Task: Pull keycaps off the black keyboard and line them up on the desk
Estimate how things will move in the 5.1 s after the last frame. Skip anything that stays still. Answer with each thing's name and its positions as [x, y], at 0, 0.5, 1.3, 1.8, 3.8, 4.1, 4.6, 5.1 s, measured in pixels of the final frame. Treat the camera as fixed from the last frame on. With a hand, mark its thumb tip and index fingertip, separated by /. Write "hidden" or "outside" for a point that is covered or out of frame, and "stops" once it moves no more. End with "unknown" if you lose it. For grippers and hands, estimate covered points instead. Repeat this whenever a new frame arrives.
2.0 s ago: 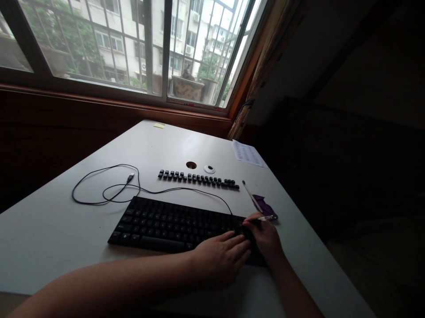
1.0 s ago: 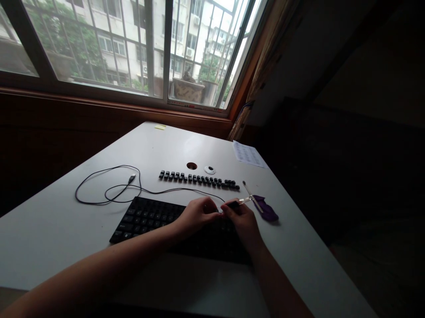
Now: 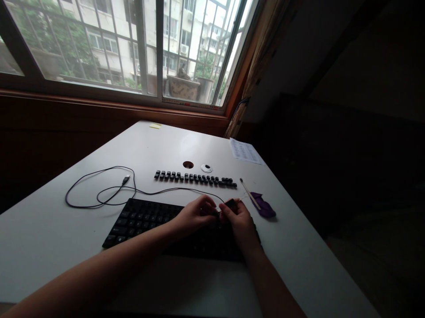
wire keycap puller with black handle: [230, 204] [231, 204] [230, 203] [230, 204] [237, 212] [232, 216] stops
left hand: [217, 220]/[215, 208] [219, 221]/[217, 211] [219, 223]/[217, 213] [217, 222]/[216, 215] [216, 205]/[216, 206] [218, 208]/[218, 212] stops
right hand: [221, 205]/[227, 207] [223, 205]/[228, 207] [224, 205]/[225, 207] [224, 205]/[224, 209] [226, 209]/[223, 205] [218, 214]/[216, 206] [219, 211]/[218, 209] [222, 210]/[219, 203]

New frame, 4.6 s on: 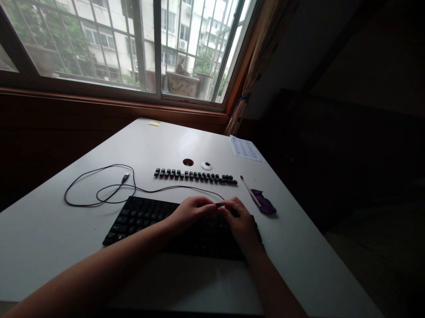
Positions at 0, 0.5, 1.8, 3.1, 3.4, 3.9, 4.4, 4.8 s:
wire keycap puller with black handle: [234, 212] [234, 212] [233, 214] [252, 200] [253, 190] [249, 182] [248, 180] [245, 180]
black keycap: [218, 205] [217, 206] [218, 205] [239, 193] [244, 192] [243, 185] [241, 183] [239, 182]
right hand: [220, 208]/[219, 206] [222, 207]/[220, 201] [220, 211]/[219, 206] [238, 198]/[239, 194] [246, 193]/[244, 190] [245, 185]/[242, 183] [243, 183]/[240, 181] [241, 182]/[238, 181]

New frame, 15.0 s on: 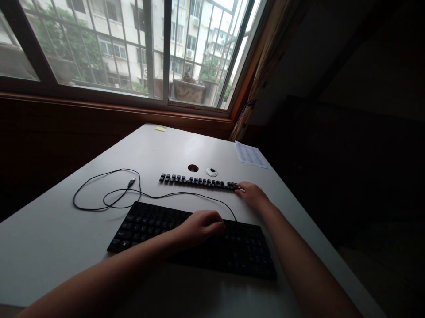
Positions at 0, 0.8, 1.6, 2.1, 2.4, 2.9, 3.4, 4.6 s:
wire keycap puller with black handle: [241, 188] [241, 188] [241, 188] [240, 188] [240, 188] [253, 186] [266, 218] [266, 226]
left hand: [225, 225]/[224, 231] [225, 225]/[224, 230] [224, 225]/[224, 230] [225, 225]/[224, 230] [225, 226]/[224, 231] [224, 226]/[224, 230] [225, 241]/[231, 242] [230, 261]/[239, 251]
right hand: [237, 191]/[234, 187] [237, 190]/[235, 187] [235, 189]/[232, 186] [235, 190]/[231, 186] [235, 190]/[232, 186] [245, 186]/[245, 189] [253, 216]/[252, 217] [252, 229]/[254, 230]

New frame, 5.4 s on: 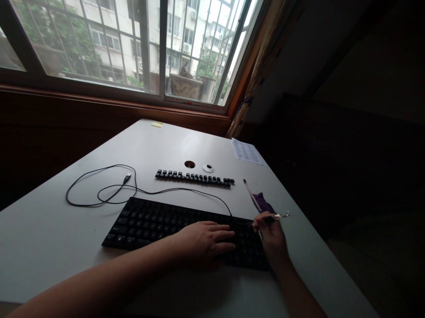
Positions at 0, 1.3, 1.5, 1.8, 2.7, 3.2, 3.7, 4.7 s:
wire keycap puller with black handle: [268, 219] [235, 209] [236, 209] [234, 208] [232, 207] [238, 206] [238, 211] [240, 223]
black keycap: hidden [219, 215] [218, 215] [219, 215] [220, 217] [218, 211] [218, 206] [223, 214]
left hand: [224, 265]/[237, 248] [219, 220]/[218, 207] [220, 222]/[220, 211] [222, 225]/[221, 211] [223, 226]/[216, 219] [220, 217]/[218, 211] [217, 207]/[217, 203] [221, 216]/[223, 216]
right hand: [258, 218]/[257, 224] [225, 209]/[228, 208] [227, 209]/[229, 210] [228, 209]/[230, 209] [226, 209]/[232, 204] [233, 207]/[232, 205] unknown

